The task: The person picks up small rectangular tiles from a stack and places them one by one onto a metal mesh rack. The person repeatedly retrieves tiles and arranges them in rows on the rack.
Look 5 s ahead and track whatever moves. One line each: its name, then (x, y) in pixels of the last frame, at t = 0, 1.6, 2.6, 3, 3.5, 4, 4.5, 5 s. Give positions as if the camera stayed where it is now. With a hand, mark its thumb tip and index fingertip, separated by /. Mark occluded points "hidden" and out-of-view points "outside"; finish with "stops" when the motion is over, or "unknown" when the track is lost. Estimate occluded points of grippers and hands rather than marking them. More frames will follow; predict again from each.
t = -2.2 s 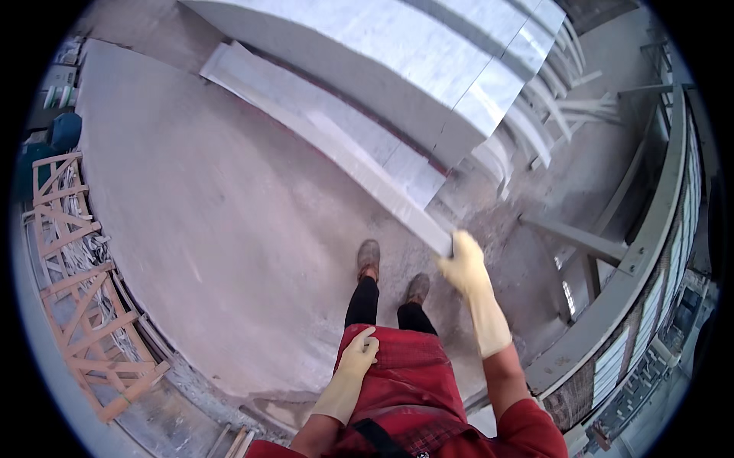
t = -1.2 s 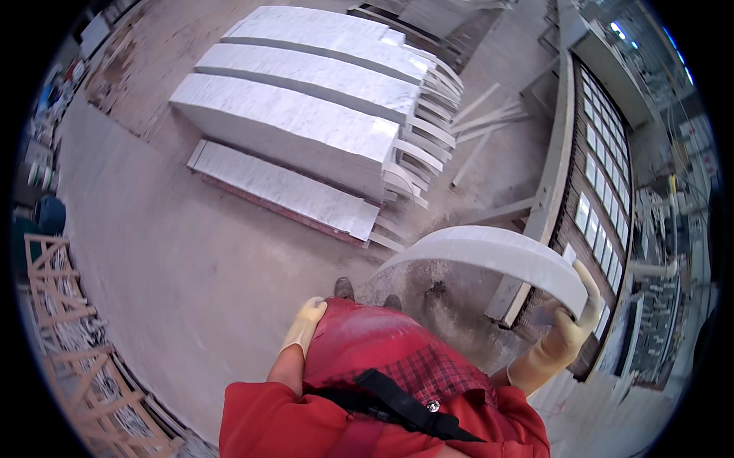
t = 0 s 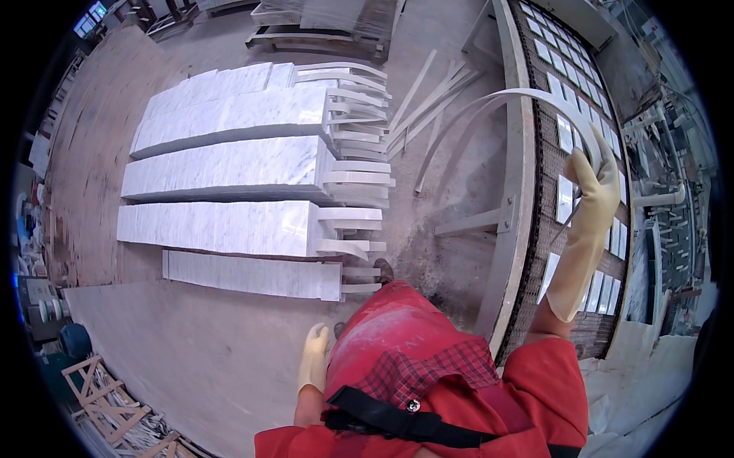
long white foam strips: (516, 96) (500, 23) (434, 118) stops
left hand: (325, 328)/(322, 323) (331, 314)/(326, 311) (320, 341)/(315, 335) (321, 375)/(317, 370) (341, 360)/(340, 357) (336, 302)/(336, 298) (340, 296)/(339, 295) (342, 297)/(336, 295)
right hand: (577, 150)/(587, 130) (545, 34)/(551, 23) (425, 284)/(429, 271) (414, 340)/(418, 326) (368, 309)/(373, 296) (341, 264)/(342, 256) (347, 277)/(356, 267) (353, 284)/(360, 273)

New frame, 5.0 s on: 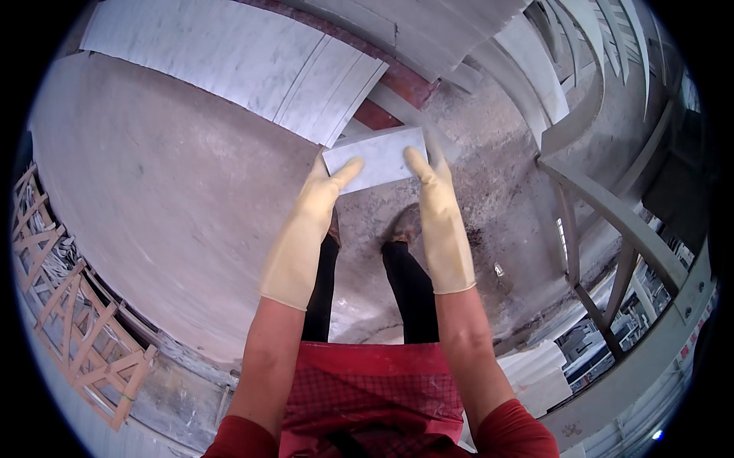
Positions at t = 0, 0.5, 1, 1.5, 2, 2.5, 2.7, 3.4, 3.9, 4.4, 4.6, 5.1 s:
stack of white marble tiles: (376, 159) (412, 268) outside outside outside outside outside outside outside outside outside outside
left hand: (361, 162)/(343, 147) (379, 307)/(347, 243) outside/(373, 447) outside outside outside outside outside outside outside outside outside
right hand: (407, 150)/(420, 131) (476, 262)/(445, 215) outside unknown

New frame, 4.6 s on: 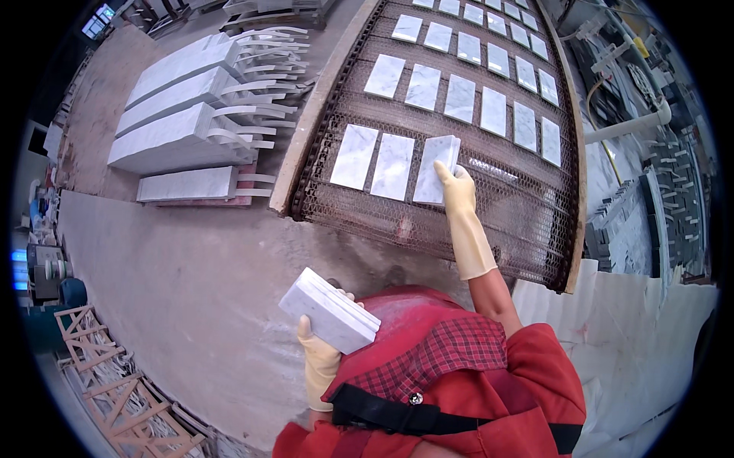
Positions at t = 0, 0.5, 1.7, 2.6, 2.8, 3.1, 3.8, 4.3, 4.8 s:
stack of white marble tiles: (330, 310) (344, 301) (400, 263) (368, 270) (366, 270) (364, 269) (362, 274) (357, 279) (353, 282)
white marble tile: hidden (452, 177) (472, 190) (472, 190) (472, 190) (472, 190) (472, 190) (472, 190) (465, 191)
white marble tile: hidden hidden (424, 238) (499, 197) stops
white marble tile: hidden hidden hidden (509, 198) (521, 205) (527, 211) stops
left hand: (296, 317)/(327, 286) (313, 306)/(345, 279) (386, 249)/(409, 245) (345, 256)/(373, 251) (344, 256)/(370, 251) (343, 254)/(368, 250) (341, 260)/(368, 257) (334, 267)/(361, 261) (332, 271)/(358, 264)
right hand: (435, 163)/(437, 170) (459, 166)/(454, 175) (432, 243)/(423, 243) (520, 189)/(514, 198) (535, 196)/(531, 205) (544, 204)/(545, 207) (480, 200)/(501, 187) (485, 201)/(506, 189) (453, 188)/(475, 172)

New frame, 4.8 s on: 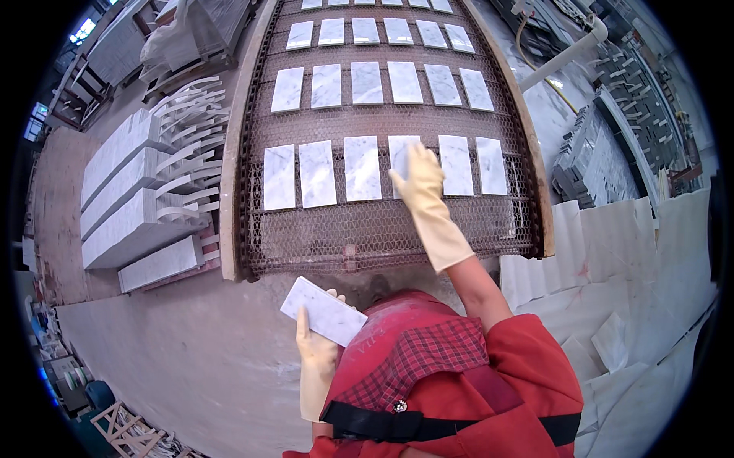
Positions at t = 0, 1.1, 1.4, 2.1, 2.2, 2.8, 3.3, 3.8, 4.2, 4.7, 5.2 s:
stack of white marble tiles: (325, 311) (323, 319) (320, 325) (316, 332) (316, 334) (314, 338) (312, 340) (311, 342) (314, 340) (315, 302) hidden
white marble tile: (279, 177) (279, 177) (279, 177) (279, 177) (279, 177) (279, 177) (280, 167) (287, 166) (288, 164) (285, 157) (285, 157)
white marble tile: (318, 174) (318, 174) (318, 174) (319, 168) (318, 168) (323, 167) (323, 154) stops
white marble tile: hidden hidden hidden hidden hidden hidden hidden hidden hidden (313, 322) (304, 268)
white marble tile: hidden hidden hidden hidden hidden hidden hidden hidden hidden (317, 296) (349, 270)
left hand: (297, 308)/(324, 291) (298, 318)/(322, 300) (295, 326)/(317, 307) (294, 333)/(315, 314) (294, 336)/(314, 317) (292, 341)/(311, 321) (294, 341)/(312, 322) (292, 344)/(310, 324) (306, 347)/(308, 326) (298, 299)/(306, 292) (298, 252)/(297, 250)
right hand: (398, 170)/(416, 142) (341, 168)/(354, 136) (349, 165)/(361, 133) (306, 169)/(311, 139) (308, 166)/(311, 137) (305, 165)/(315, 132) (270, 171)/(271, 164) (275, 166)/(274, 160) (279, 173)/(276, 159) (322, 301)/(323, 296) (357, 277)/(356, 275)

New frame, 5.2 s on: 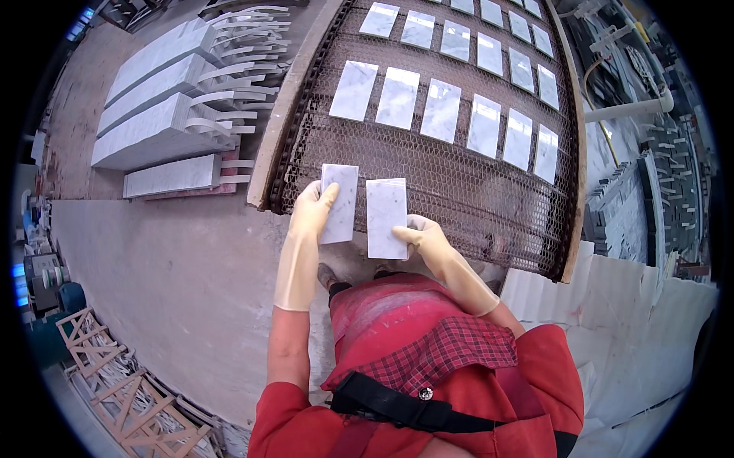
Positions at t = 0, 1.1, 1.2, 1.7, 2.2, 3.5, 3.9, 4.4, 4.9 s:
white marble tile: (337, 204) (334, 192) (336, 190) (335, 193) (340, 173) stops
white marble tile: (387, 218) (381, 209) (383, 209) (384, 209) (390, 188) stops
left hand: (335, 186)/(333, 185) (347, 222)/(338, 195) (348, 222)/(339, 195) (341, 229)/(333, 207) (302, 298)/(298, 285) (216, 255)/(216, 244) (212, 209)/(208, 202) (225, 161)/(218, 149) (233, 168)/(231, 156)
right hand: (394, 227)/(391, 226) (386, 221)/(382, 218) (387, 220)/(382, 218) (401, 222)/(399, 217) (328, 268)/(328, 257) (211, 226)/(215, 218) (223, 212)/(231, 209) (229, 213)/(237, 212) (226, 208)/(233, 208)

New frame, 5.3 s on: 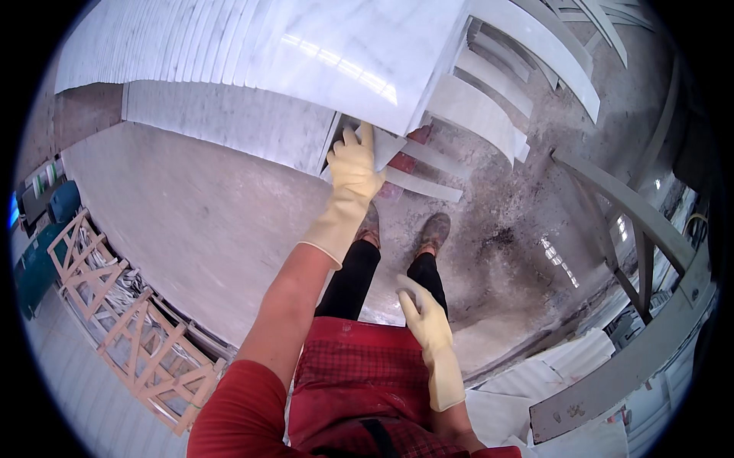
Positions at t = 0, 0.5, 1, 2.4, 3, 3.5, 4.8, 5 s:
stack of white marble tiles: (365, 158) (383, 204) (407, 360) outside outside outside (524, 457) (523, 457)
small stack of white marble tiles: hidden hidden hidden outside (614, 401) (619, 387) (623, 382) (625, 380)
left hand: (379, 168)/(363, 119) (387, 211)/(351, 167) (403, 396)/(400, 321) outside outside outside outside/(537, 451) outside/(536, 452)
right hand: (403, 294)/(404, 278) (420, 244)/(421, 231) (438, 375)/(398, 359) outside (617, 407)/(613, 396) (625, 390)/(619, 382) (622, 390)/(627, 374) (624, 386)/(627, 373)

